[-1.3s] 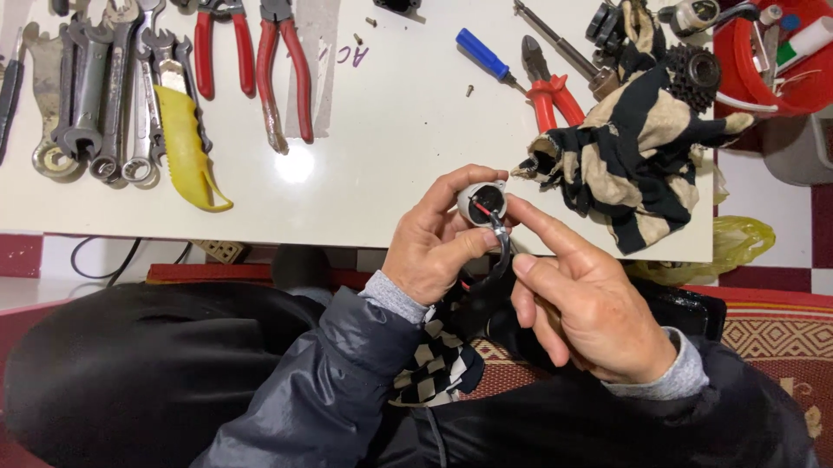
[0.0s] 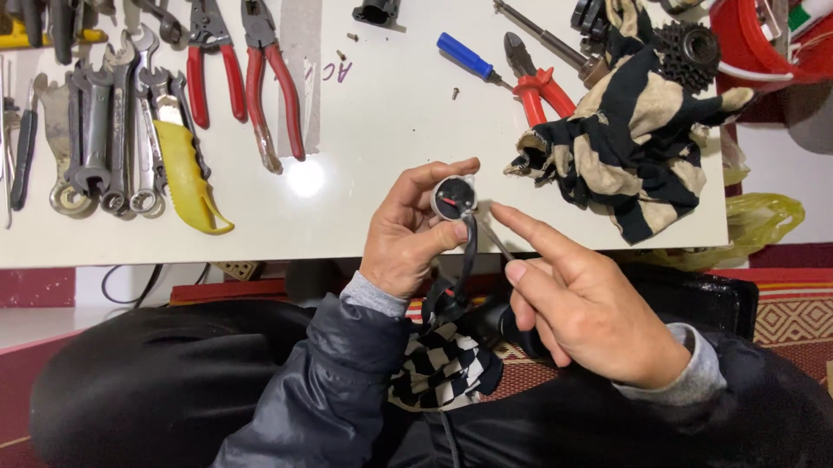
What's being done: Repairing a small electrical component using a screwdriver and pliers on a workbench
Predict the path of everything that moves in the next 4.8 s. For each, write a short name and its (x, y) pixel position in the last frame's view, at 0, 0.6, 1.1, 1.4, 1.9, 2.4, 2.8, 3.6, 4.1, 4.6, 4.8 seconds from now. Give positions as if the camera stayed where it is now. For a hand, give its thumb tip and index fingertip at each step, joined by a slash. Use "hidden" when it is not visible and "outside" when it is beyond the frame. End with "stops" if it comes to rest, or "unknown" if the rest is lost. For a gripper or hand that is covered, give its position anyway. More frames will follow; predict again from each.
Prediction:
white round switch with black cable: (454, 200) (465, 203) (471, 209) (475, 212) (483, 217) (481, 216) (479, 218) (476, 209) (479, 206) stops
amber-handled flat screwdriver: (523, 276) (525, 279) (530, 282) (540, 291) (538, 300) (515, 276) (515, 278) (528, 287) (535, 294) stops
left hand: (470, 228)/(456, 176) (484, 232)/(477, 173) (491, 233)/(484, 182) (495, 238)/(490, 184) (505, 240)/(502, 191) (501, 240)/(498, 196) (494, 243)/(499, 197) (457, 193)/(491, 166) (460, 192)/(477, 181) (454, 188)/(478, 183) (453, 186)/(476, 185)

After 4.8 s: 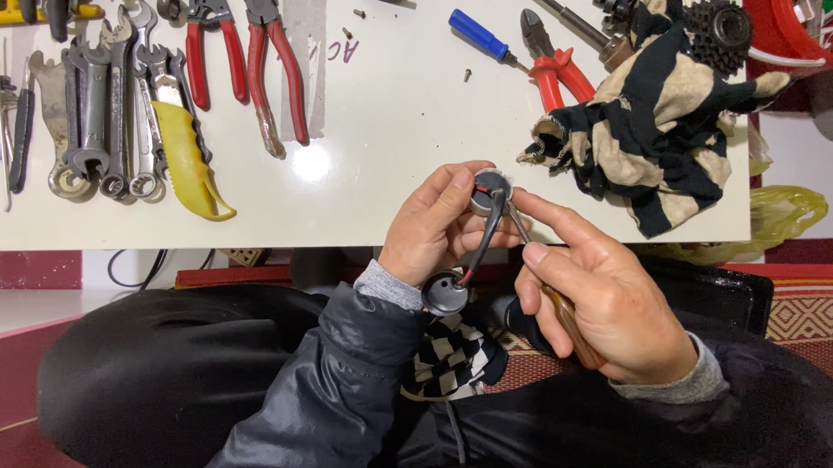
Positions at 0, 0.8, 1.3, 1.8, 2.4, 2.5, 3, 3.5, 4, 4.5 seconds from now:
white round switch with black cable: (489, 192) (515, 198) (533, 214) (533, 218) (532, 211) (528, 204) (504, 190) (511, 203) (517, 220) (520, 228)
amber-handled flat screwdriver: (552, 287) (579, 252) (584, 246) (586, 248) (579, 248) (580, 250) (589, 244) (601, 238) stops
left hand: (466, 176)/(491, 175) (517, 220)/(518, 164) (538, 239)/(542, 183) (535, 250)/(547, 184) (536, 240)/(546, 177) (528, 233)/(536, 168) (505, 205)/(510, 151) (501, 196)/(520, 175) (509, 192)/(523, 208) (517, 198)/(522, 222)
right hand: (531, 251)/(509, 195) (547, 207)/(518, 228) (548, 213)/(542, 247) (558, 215)/(553, 245) (557, 206)/(549, 244) (577, 188)/(556, 239) (550, 216)/(532, 224) (547, 223)/(543, 221) (544, 227)/(543, 200) (543, 235)/(545, 233)

